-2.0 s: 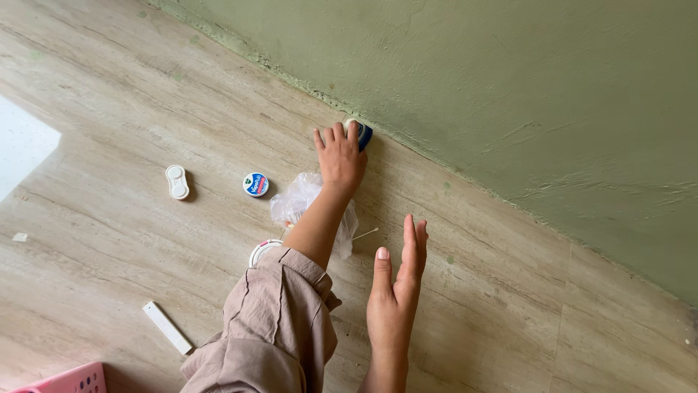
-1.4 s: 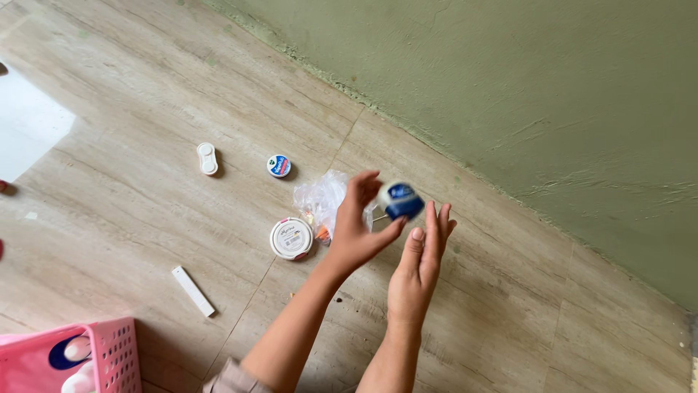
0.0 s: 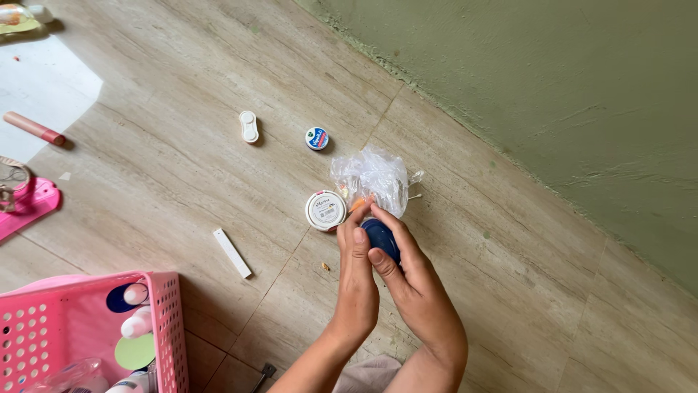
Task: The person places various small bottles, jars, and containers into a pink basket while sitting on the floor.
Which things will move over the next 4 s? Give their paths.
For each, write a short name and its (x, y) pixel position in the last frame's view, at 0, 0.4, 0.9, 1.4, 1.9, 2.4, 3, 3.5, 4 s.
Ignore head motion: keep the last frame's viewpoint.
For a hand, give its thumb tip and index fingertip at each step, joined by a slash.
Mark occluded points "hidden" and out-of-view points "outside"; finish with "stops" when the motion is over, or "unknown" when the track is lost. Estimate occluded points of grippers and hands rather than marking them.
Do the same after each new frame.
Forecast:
Vaseline jar with blue lid: (380, 241) (357, 259) (364, 251) (352, 282) (248, 342) outside outside outside outside
pink plastic basket: (89, 338) (89, 338) (89, 338) (89, 338) (89, 338) (89, 338) outside (165, 387) (187, 371)
left hand: (352, 236)/(369, 207) (335, 236)/(363, 239) (371, 249)/(360, 228) (332, 281)/(362, 260) (296, 364)/(301, 328) outside outside (85, 374)/(86, 362) (131, 366)/(140, 349)
right hand: (375, 252)/(371, 216) (358, 232)/(347, 237) (384, 212)/(358, 218) (370, 269)/(343, 247) (260, 311)/(251, 299) outside/(190, 344) outside/(120, 348) outside/(117, 367) (167, 390)/(156, 350)

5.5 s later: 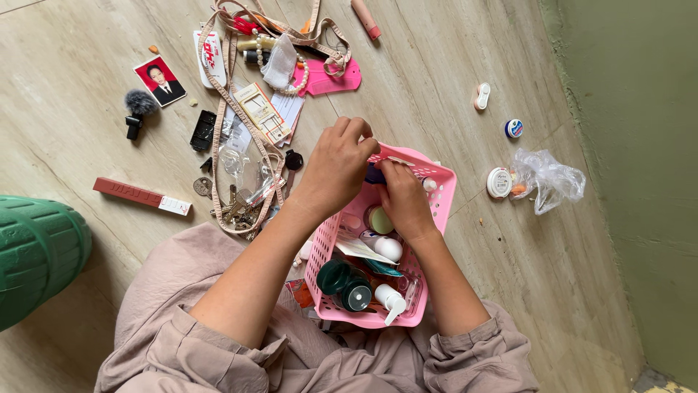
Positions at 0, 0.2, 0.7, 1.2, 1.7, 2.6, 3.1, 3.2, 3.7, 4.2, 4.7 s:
pink plastic basket: (378, 237) (380, 236) (379, 233) (371, 196) stops
small glass bottle with white pump: outside outside outside outside outside outside outside outside (238, 4) (238, 42) (245, 48)
left hand: (362, 159)/(371, 151) (365, 160)/(373, 153) (364, 160)/(373, 153) (384, 145)/(376, 139) (305, 72)/(285, 26) (237, 45)/(232, 18) (242, 42)/(239, 19) (244, 43)/(240, 20) (236, 45)/(233, 26) (224, 45)/(239, 30) (231, 51)/(264, 28)
right hand: (377, 186)/(379, 167) (377, 185)/(378, 164) (399, 202)/(395, 191) (384, 197)/(376, 181) (351, 118)/(351, 109) outside outside outside (255, 13)/(243, 3) outside outside

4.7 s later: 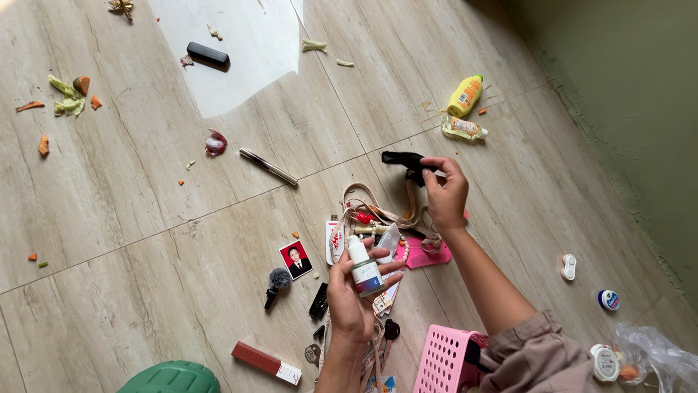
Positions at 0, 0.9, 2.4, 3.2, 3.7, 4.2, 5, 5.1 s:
small glass bottle with white pump: (363, 267) (395, 298) outside outside outside outside outside outside
black cloth face mask: (410, 165) (457, 337) outside outside outside outside outside outside
left hand: (347, 259)/(369, 238) (375, 266)/(397, 276) outside outside outside outside outside outside
right hand: (421, 174)/(419, 166) (505, 341)/(494, 337) outside outside outside outside outside outside

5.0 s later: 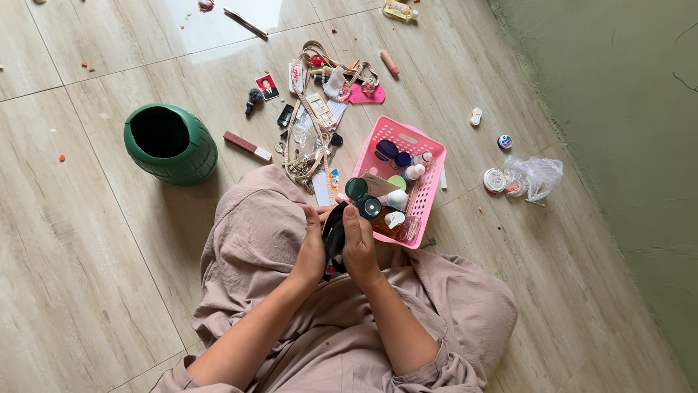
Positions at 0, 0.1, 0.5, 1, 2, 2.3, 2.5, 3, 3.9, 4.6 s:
small glass bottle with white pump: (330, 242) (329, 247) (330, 237) (317, 207) (388, 224) (404, 220) (396, 223) (389, 232) (413, 234) (422, 155)
black cloth face mask: (335, 236) (335, 243) (339, 246) (322, 220) (396, 236) (391, 238) (389, 245) (456, 239) (447, 239) (447, 239)
left hand: (307, 207)/(344, 210) (301, 204)/(340, 211) (310, 200)/(343, 220) (291, 192)/(342, 205) (360, 209)/(388, 212) (368, 226)/(387, 217) (369, 233)/(382, 223) (383, 245)/(380, 227) (394, 251)/(402, 220) (371, 146)/(374, 135)
right hand: (352, 205)/(324, 220) (351, 213)/(326, 222) (338, 225)/(337, 228) (332, 249)/(323, 209) (411, 255)/(408, 228) (384, 255)/(380, 231) (394, 261)/(387, 237) (455, 252)/(455, 234) (400, 244)/(406, 230) (417, 176)/(426, 163)

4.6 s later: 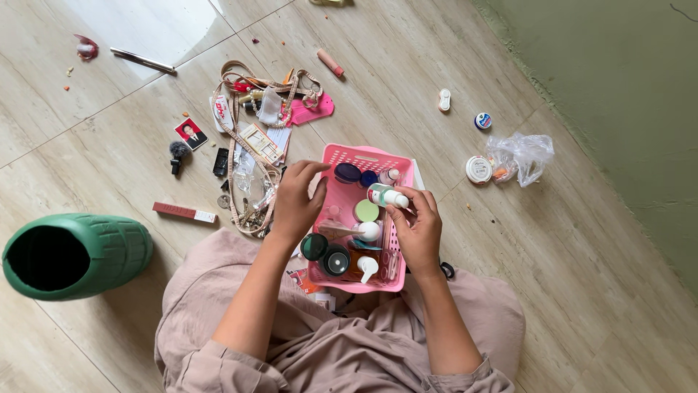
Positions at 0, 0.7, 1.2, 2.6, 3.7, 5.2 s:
small glass bottle with white pump: (387, 196) (377, 172) (374, 176) (359, 175) stops
small round blue and white tin: (483, 121) (483, 121) (483, 121) (483, 121) (483, 121) (475, 134)
left hand: (325, 179)/(327, 166) (332, 166)/(331, 157) (331, 164)/(331, 152) (333, 177)/(337, 166) (467, 184)/(469, 166) (458, 144)/(468, 137)
right hand: (387, 205)/(395, 188) (380, 186)/(387, 168) (377, 186)/(385, 172) (430, 196)/(445, 177) (493, 184)/(506, 161) (490, 186)/(494, 162)

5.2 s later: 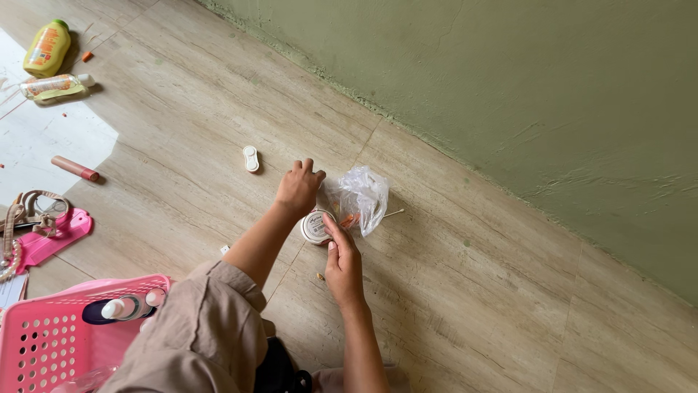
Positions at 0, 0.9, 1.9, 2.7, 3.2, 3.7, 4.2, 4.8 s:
black cloth face mask: (279, 368) (279, 368) (279, 368) (244, 391) (275, 372) outside outside outside
small round blue and white tin: (311, 178) (293, 212) (51, 341) outside outside outside outside outside
left hand: (310, 189)/(321, 176) (284, 219)/(305, 204) (79, 348)/(72, 296) outside/(18, 367) outside/(58, 358) outside outside outside
right hand: (332, 242)/(325, 214) (317, 244)/(316, 227) (171, 350)/(157, 329) (249, 367)/(247, 339) (286, 360)/(282, 344) outside outside outside

